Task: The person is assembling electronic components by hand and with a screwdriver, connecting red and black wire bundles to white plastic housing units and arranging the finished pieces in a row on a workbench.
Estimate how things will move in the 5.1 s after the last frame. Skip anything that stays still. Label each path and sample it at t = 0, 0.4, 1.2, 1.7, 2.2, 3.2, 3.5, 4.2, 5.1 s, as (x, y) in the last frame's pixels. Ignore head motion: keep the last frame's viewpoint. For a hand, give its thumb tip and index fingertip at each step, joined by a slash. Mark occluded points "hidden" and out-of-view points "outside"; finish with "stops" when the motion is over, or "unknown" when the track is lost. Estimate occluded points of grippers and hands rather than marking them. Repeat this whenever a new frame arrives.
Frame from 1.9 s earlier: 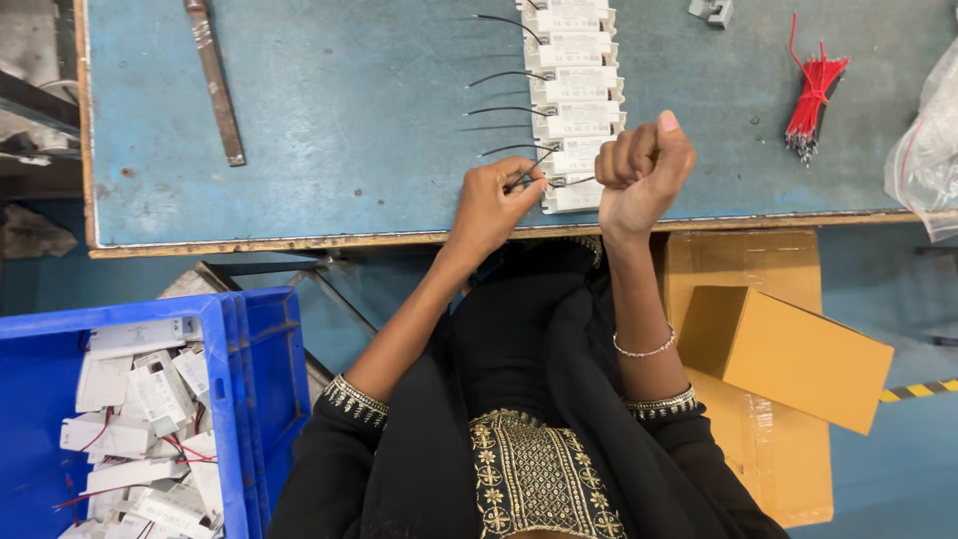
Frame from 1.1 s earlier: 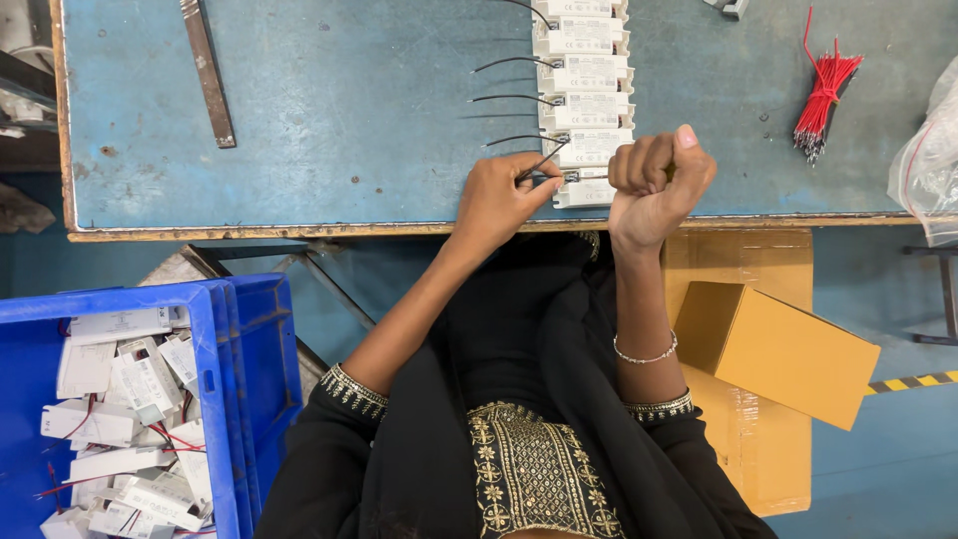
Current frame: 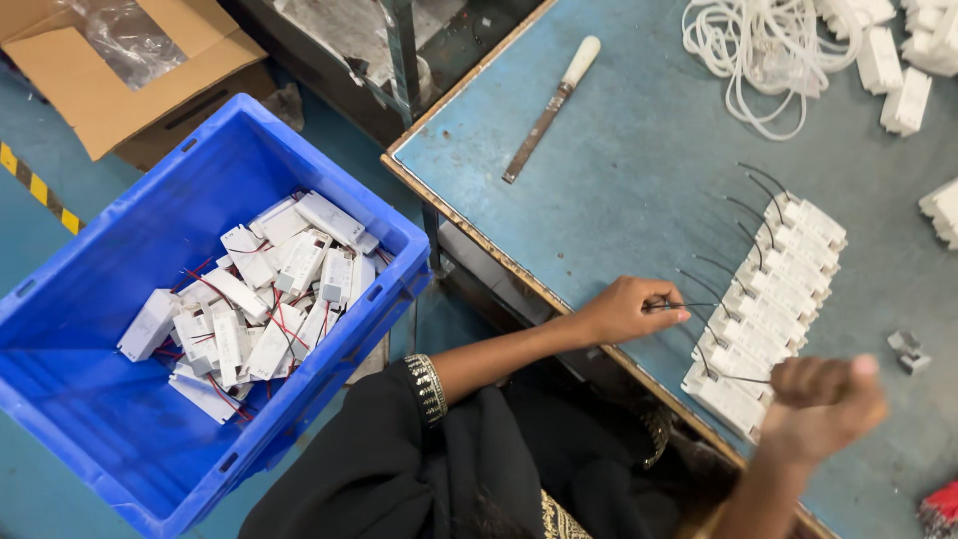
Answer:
yellow-handled screwdriver: (778, 383) (920, 216) (950, 189) (941, 190) (933, 192) (749, 478) (716, 481) (710, 420) (749, 431)
white plastic housing unit: hidden hidden outside outside outside (739, 407) (696, 404) (725, 376) (718, 359)
short black wire: (677, 305) (667, 285) (645, 279) (671, 266) (672, 265) (706, 363) (712, 346) (726, 307) (713, 316)
left hand: (683, 319)/(675, 317) (678, 288)/(675, 305) (674, 275)/(663, 291) (677, 265)/(663, 283) (678, 265)/(663, 282) (720, 382)/(721, 372) (720, 426)/(708, 414) (720, 320)/(721, 322) (715, 320)/(707, 315)
right hand: (862, 369)/(829, 414) (855, 206)/(926, 171) (917, 189)/(957, 165) (928, 178)/outside (912, 179)/(956, 167) (804, 466)/(789, 445) (745, 462)/(734, 435) (761, 403)/(729, 396) (766, 390)/(728, 413)

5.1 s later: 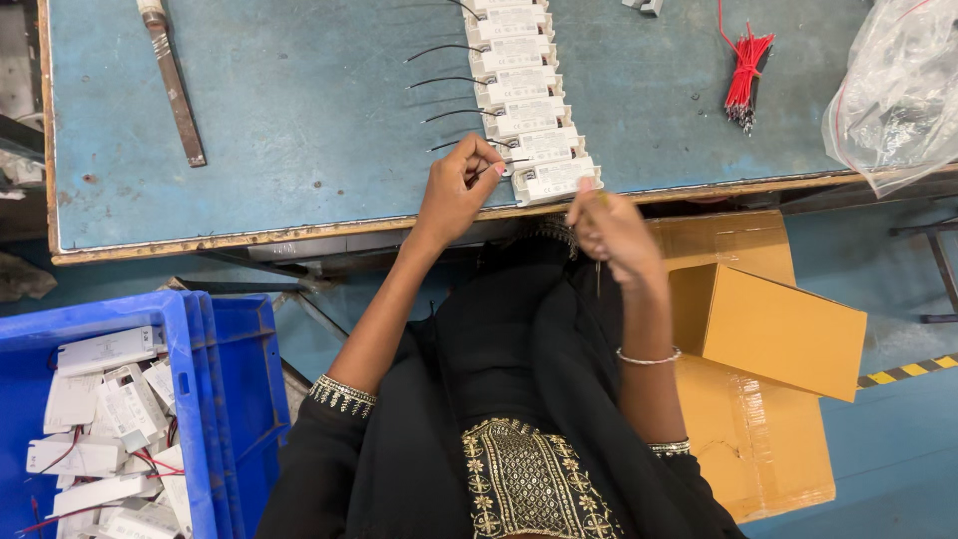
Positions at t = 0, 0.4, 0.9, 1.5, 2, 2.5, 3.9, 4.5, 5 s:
yellow-handled screwdriver: (599, 225) (629, 165) (595, 159) (573, 162) (578, 158) (807, 78) (669, 203) (620, 209) (621, 191)
tied red and black wire bundle: (745, 75) (745, 75) (745, 75) (745, 75) (745, 75) (745, 75) (633, 183) (608, 173) (589, 190)
short black wire: (497, 163) (493, 173) (494, 178) (497, 182) (502, 178) (498, 178) (471, 197) stops
left hand: (501, 164)/(494, 166) (507, 173)/(501, 174) (513, 181)/(506, 177) (513, 183)/(509, 182) (518, 183)/(515, 180) (519, 177)/(507, 172) (625, 158)/(619, 147) (605, 172)/(588, 157) (580, 172)/(580, 150)
right hand: (582, 183)/(576, 225) (696, 119)/(662, 178) (637, 114)/(622, 167) (603, 117)/(609, 160) (610, 113)/(608, 160) (793, 50)/(793, 76) (618, 185)/(628, 168) (582, 187)/(611, 173) (571, 192)/(597, 172)

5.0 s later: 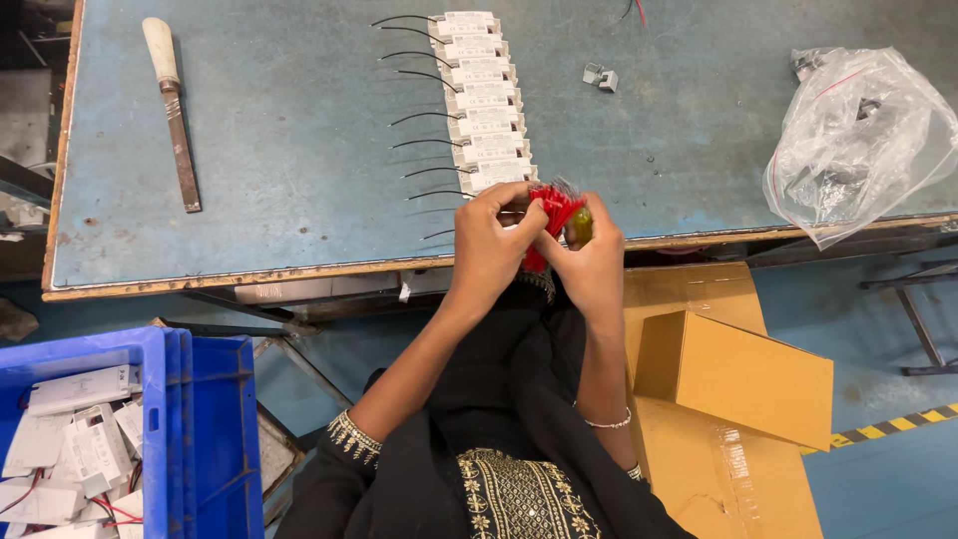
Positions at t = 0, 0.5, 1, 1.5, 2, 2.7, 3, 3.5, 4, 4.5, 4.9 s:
yellow-handled screwdriver: (579, 222) (595, 237) (606, 233) (604, 250) (621, 250) (594, 249) (576, 259) (691, 195) (673, 195) stops
tied red and black wire bundle: (549, 220) (562, 234) (575, 242) (570, 252) (589, 255) (563, 259) (545, 266) (690, 172) (695, 105) stops
small bunch of red wires: hidden hidden hidden hidden hidden hidden (519, 231) (293, 210) (319, 101) (342, 40) (347, 31)
left hand: (540, 204)/(541, 186) (552, 208)/(558, 201) (549, 216)/(558, 209) (557, 227)/(560, 220) (561, 230)/(568, 221) (547, 232)/(560, 244) (496, 198)/(504, 224) (266, 157)/(292, 176) (320, 87)/(338, 107) (346, 27)/(363, 52) (351, 20)/(368, 51)
right hand: (534, 223)/(558, 205) (555, 225)/(561, 212) (575, 225)/(568, 214) (566, 241)/(567, 226) (585, 235)/(580, 228) (562, 229)/(549, 228) (534, 246)/(528, 248) (721, 145)/(715, 159) (717, 161)/(682, 165) (748, 182)/(695, 189) (741, 180)/(689, 190)

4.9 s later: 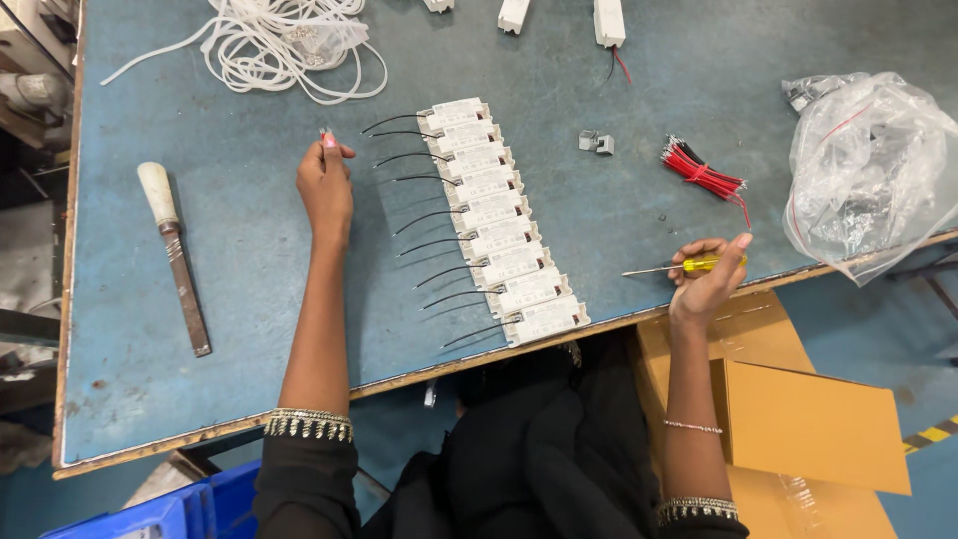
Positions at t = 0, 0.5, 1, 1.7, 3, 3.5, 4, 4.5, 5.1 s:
yellow-handled screwdriver: (689, 265) (678, 263) (677, 267) (671, 263) (672, 267) (661, 268) (645, 279) (645, 279) (655, 265)
small bunch of red wires: (326, 147) (314, 141) (267, 173) (254, 168) (257, 144) (251, 135) (245, 146) (240, 156) (237, 152)
left hand: (329, 137)/(350, 160) (311, 125)/(332, 152) (241, 136)/(265, 142) (228, 135)/(252, 140) (263, 141)/(280, 157) (257, 133)/(271, 149) (251, 153)/(257, 163) (248, 168)/(251, 178) (237, 140)/(254, 153)
right hand: (754, 241)/(699, 251) (742, 238)/(690, 250) (740, 241)/(689, 252) (741, 244)/(682, 255) (748, 260)/(682, 260) (730, 258)/(671, 258) (700, 259)/(649, 268) (688, 251)/(643, 268) (713, 238)/(664, 251)

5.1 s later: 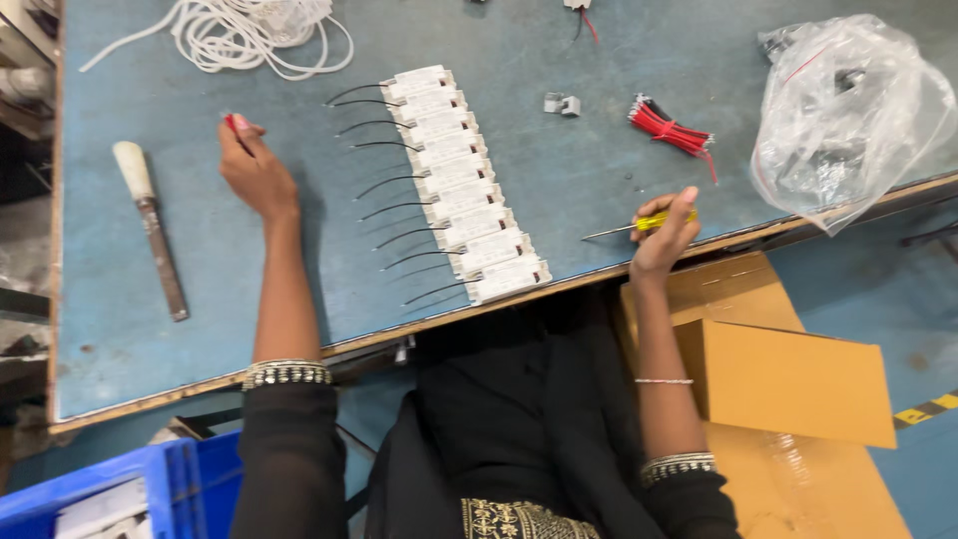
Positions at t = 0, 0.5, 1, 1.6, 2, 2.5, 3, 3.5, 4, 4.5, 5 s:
yellow-handled screwdriver: (641, 225) (648, 223) (643, 219) (638, 221) (633, 218) (631, 217) (618, 218) (634, 216) (632, 221) (636, 218) (645, 231)
small bunch of red wires: (237, 130) (258, 152) (267, 138) (270, 133) (283, 145) (525, 136) (457, 183) (415, 213) (386, 233) (410, 231) (424, 246)
left hand: (235, 118)/(253, 131) (223, 118)/(252, 126) (231, 103)/(264, 116) (242, 99)/(274, 119) (261, 117)/(290, 136) (512, 233)/(554, 189) (719, 363)/(739, 320) (697, 334)/(698, 299) (395, 233)/(418, 233) (420, 232)/(436, 231) (429, 245)/(440, 238)
right hand: (694, 195)/(649, 212) (707, 197)/(663, 209) (701, 193)/(654, 206) (694, 193)/(649, 209) (685, 190)/(644, 205) (678, 187)/(639, 204) (668, 188)/(634, 204) (684, 188)/(650, 204) (680, 193)/(646, 209) (684, 187)/(649, 207) (686, 205)/(665, 215)

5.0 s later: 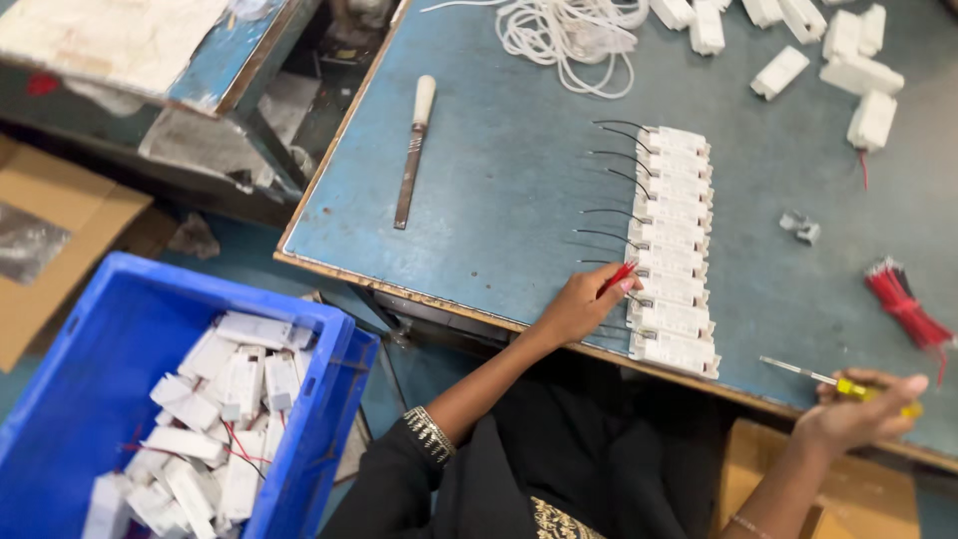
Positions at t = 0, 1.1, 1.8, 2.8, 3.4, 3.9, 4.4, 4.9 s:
yellow-handled screwdriver: (841, 386) (888, 325) (733, 384) (810, 382) (781, 380) (756, 368) (737, 357) (766, 337)
small bunch of red wires: (615, 280) (535, 148) (668, 374) (672, 383) (671, 380) (698, 382) (685, 356) (625, 301)
left hand: (625, 282)/(632, 280) (520, 133)/(542, 155) (702, 398)/(667, 408) (700, 401)/(664, 422) (705, 394)/(660, 414) (714, 388)/(692, 388) (710, 362)/(687, 375) (627, 301)/(624, 289)
right hand: (918, 389)/(876, 384) outside/(928, 335) (811, 351)/(756, 362) (925, 379)/(899, 371) (862, 354)/(853, 359) (818, 348)/(795, 322) (792, 348)/(769, 335) (851, 307)/(801, 354)

